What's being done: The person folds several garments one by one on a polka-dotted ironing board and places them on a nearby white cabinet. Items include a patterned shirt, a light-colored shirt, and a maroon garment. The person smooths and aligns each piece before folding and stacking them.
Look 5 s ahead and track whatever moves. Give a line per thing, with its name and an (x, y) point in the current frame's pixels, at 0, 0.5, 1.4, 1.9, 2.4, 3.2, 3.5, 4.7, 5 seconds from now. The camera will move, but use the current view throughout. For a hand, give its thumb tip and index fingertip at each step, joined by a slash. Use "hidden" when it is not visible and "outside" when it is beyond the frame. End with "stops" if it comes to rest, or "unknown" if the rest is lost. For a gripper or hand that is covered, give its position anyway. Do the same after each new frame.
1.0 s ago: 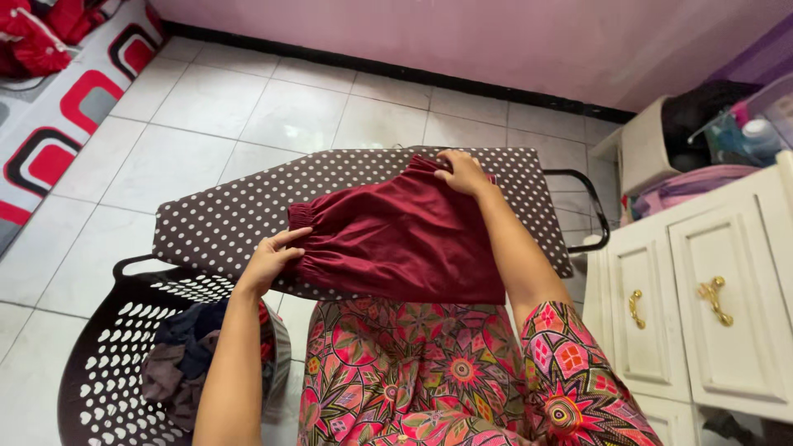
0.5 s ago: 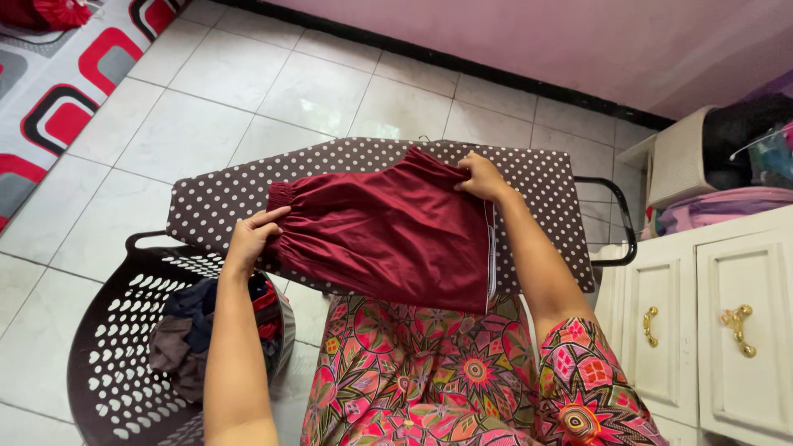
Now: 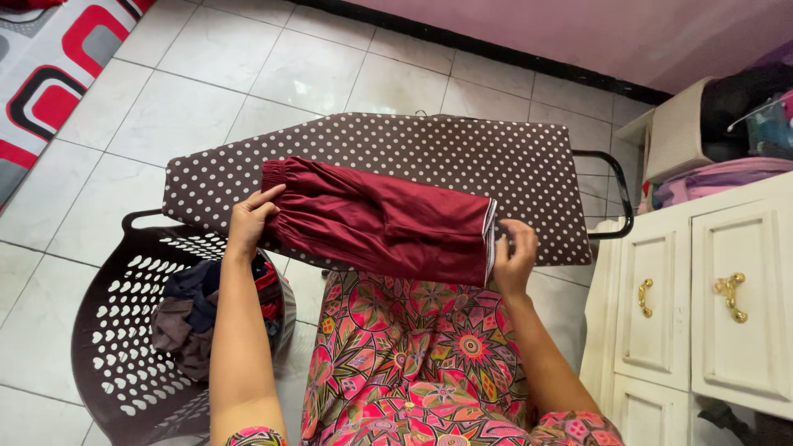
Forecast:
maroon shorts: (382, 223) (381, 220) (376, 228) (450, 227) (459, 207) (653, 176) outside outside outside
left hand: (275, 209)/(283, 186) (280, 214)/(283, 190) (282, 209)/(279, 182) (441, 203)/(438, 164) (442, 225)/(419, 190) (530, 179)/(533, 186) (719, 132)/(730, 138) outside outside
right hand: (500, 236)/(500, 224) (465, 203)/(474, 183) (358, 244)/(360, 216) (486, 193)/(471, 178) (485, 216)/(512, 213) (658, 198)/(642, 196) outside outside outside

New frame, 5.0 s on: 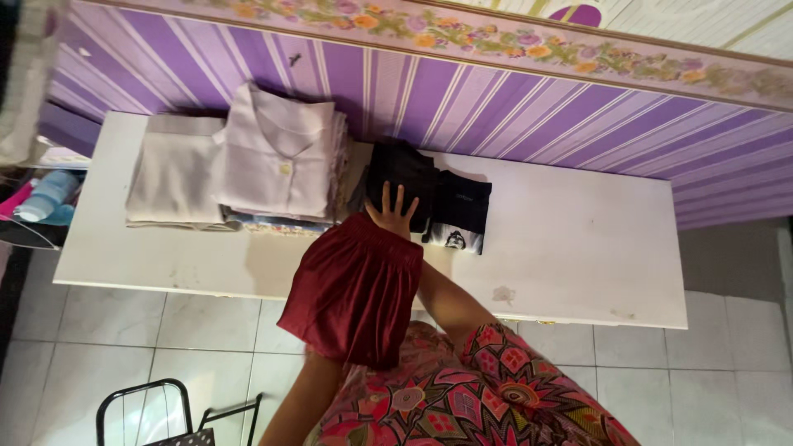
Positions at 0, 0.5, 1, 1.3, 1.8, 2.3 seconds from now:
maroon shorts: (353, 291) (380, 213) (392, 200) (385, 186) (364, 189) (387, 197)
folded black garment stack: (401, 181) (448, 170) (470, 185) stops
folded navy garment with white print: (460, 212) (500, 197) (521, 216) (521, 216) (521, 216) hidden
left hand: (339, 280)/(364, 262) (368, 204)/(391, 190) (374, 180)/(400, 165) (347, 213)/(365, 208) (340, 232)/(349, 238) (312, 327)/(317, 320)
right hand: (358, 222)/(365, 196) (418, 215)/(421, 188) (435, 193)/(422, 188) (419, 174)/(422, 171) (391, 190)/(401, 170) (317, 323)/(309, 324)

